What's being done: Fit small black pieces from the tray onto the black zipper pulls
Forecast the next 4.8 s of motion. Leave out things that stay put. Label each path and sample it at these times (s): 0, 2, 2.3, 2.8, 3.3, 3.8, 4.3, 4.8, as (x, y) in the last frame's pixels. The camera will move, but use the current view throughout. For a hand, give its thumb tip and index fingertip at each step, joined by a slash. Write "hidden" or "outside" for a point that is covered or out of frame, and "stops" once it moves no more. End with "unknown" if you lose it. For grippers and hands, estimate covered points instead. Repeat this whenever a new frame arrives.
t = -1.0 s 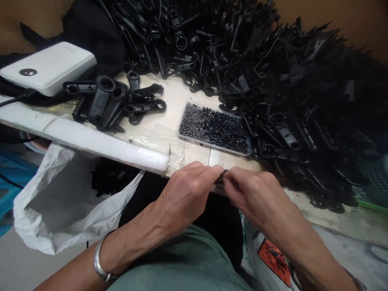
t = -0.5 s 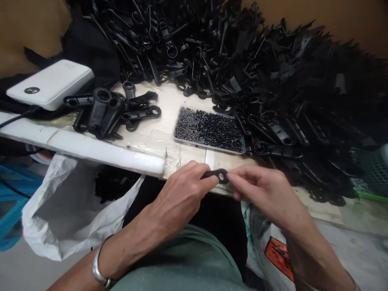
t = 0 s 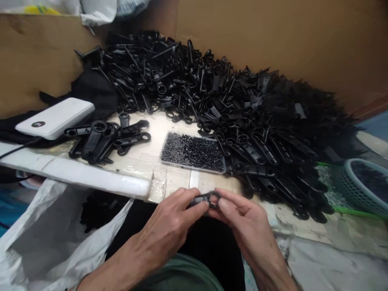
black zipper pull with ring end: (133, 140) (144, 140) (196, 179) (205, 191) (207, 198) (208, 201) (206, 199) (186, 185)
left hand: (191, 209)/(209, 207) (126, 150)/(135, 151) (172, 197)/(188, 193) (190, 211)/(200, 208) (191, 212)/(199, 217) (188, 210)/(201, 217) (184, 208)/(199, 214) (168, 190)/(179, 193)

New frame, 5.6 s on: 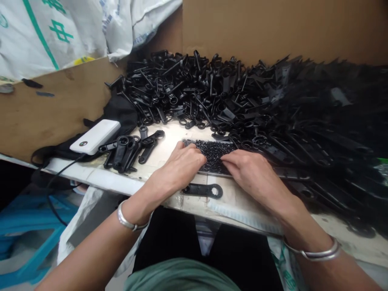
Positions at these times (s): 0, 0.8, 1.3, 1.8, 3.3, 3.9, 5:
small black piece: hidden hidden (215, 168) (204, 165) (235, 191) (233, 195) (231, 195)
left hand: (197, 160)/(197, 171) (200, 163)/(203, 162) (201, 162)/(203, 163) (207, 164)/(202, 163) (235, 190)/(226, 184) (233, 193)/(224, 188) (231, 196)/(227, 195)
right hand: (227, 161)/(219, 164) (227, 169)/(220, 167) (217, 169)/(214, 167) (203, 161)/(208, 158) (242, 193)/(240, 187) (234, 199)/(237, 193) (236, 197)/(232, 194)

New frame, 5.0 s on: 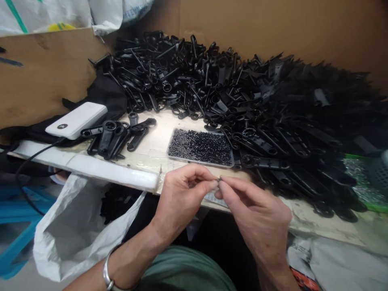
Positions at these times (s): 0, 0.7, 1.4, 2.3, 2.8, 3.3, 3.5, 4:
black zipper pull with ring end: hidden hidden hidden (198, 181) (197, 181) (197, 181) (197, 180) (198, 173)
small black piece: (219, 180) (214, 180) (212, 184) (211, 180) (209, 180) (208, 179) (214, 179) (218, 181)
left hand: (219, 181)/(216, 180) (210, 182)/(213, 183) (206, 185)/(211, 183) (190, 189)/(194, 187) (190, 189)/(194, 186) (191, 189)/(194, 188) (190, 186)/(194, 186) (192, 181)/(198, 182)
right hand: (223, 183)/(219, 180) (218, 183)/(214, 184) (218, 183)/(214, 184) (216, 184)/(212, 186) (209, 186)/(206, 191) (212, 181)/(209, 184) (217, 181)/(214, 183) (221, 183)/(218, 184)

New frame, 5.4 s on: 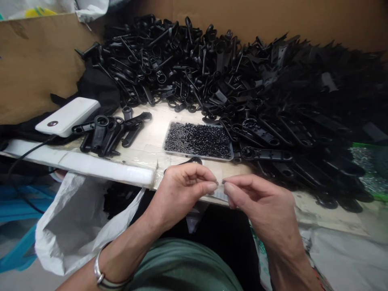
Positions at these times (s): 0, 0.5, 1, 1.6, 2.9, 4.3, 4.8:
black zipper pull with ring end: (189, 163) (189, 163) (189, 163) (188, 165) (199, 181) stops
small black piece: (223, 183) (215, 187) (213, 187) (213, 185) hidden hidden hidden
left hand: (220, 186)/(218, 183) (216, 190)/(215, 188) (214, 191)/(214, 190) (182, 176)/(189, 173) (191, 187)/(201, 182) (191, 186)/(198, 187) (187, 184)/(198, 187)
right hand: (224, 184)/(222, 184) (220, 190)/(215, 191) (220, 193)/(213, 192) (220, 188)/(215, 191) (208, 186)/(212, 197) (205, 182)/(210, 196) (215, 185)/(209, 191)

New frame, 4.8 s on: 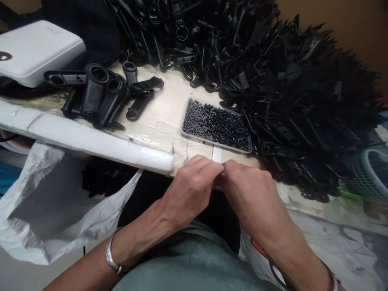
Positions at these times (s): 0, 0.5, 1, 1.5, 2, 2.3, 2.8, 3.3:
black zipper pull with ring end: (221, 170) (219, 172) (225, 171) (230, 170) (235, 173) (235, 177) (238, 175) (241, 176)
left hand: (212, 174)/(225, 179) (211, 175)/(221, 180) (214, 177)/(226, 180) (211, 178)/(219, 185) (211, 183)/(244, 181) (214, 185)/(239, 185) (219, 187)/(245, 184) (221, 188)/(246, 183)
right hand: (237, 177)/(228, 182) (237, 175)/(227, 178) (230, 175)/(234, 186) (230, 171)/(232, 183) (251, 172)/(235, 161) (251, 176)/(235, 165) (254, 173)/(239, 161) (256, 170)/(239, 155)

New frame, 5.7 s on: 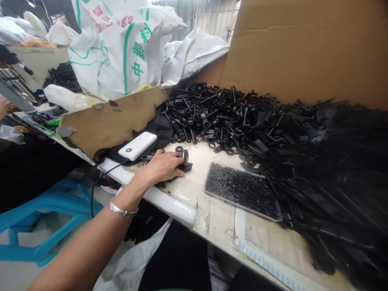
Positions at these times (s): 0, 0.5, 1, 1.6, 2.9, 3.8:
black zipper pull with ring end: (183, 167) (199, 174) (231, 196) (241, 225) (232, 219) (232, 219)
left hand: (185, 173)/(182, 167) (199, 168)/(202, 173) (235, 193)/(232, 190) (226, 225)/(238, 225) (227, 184)/(226, 191) (213, 183)/(213, 194)

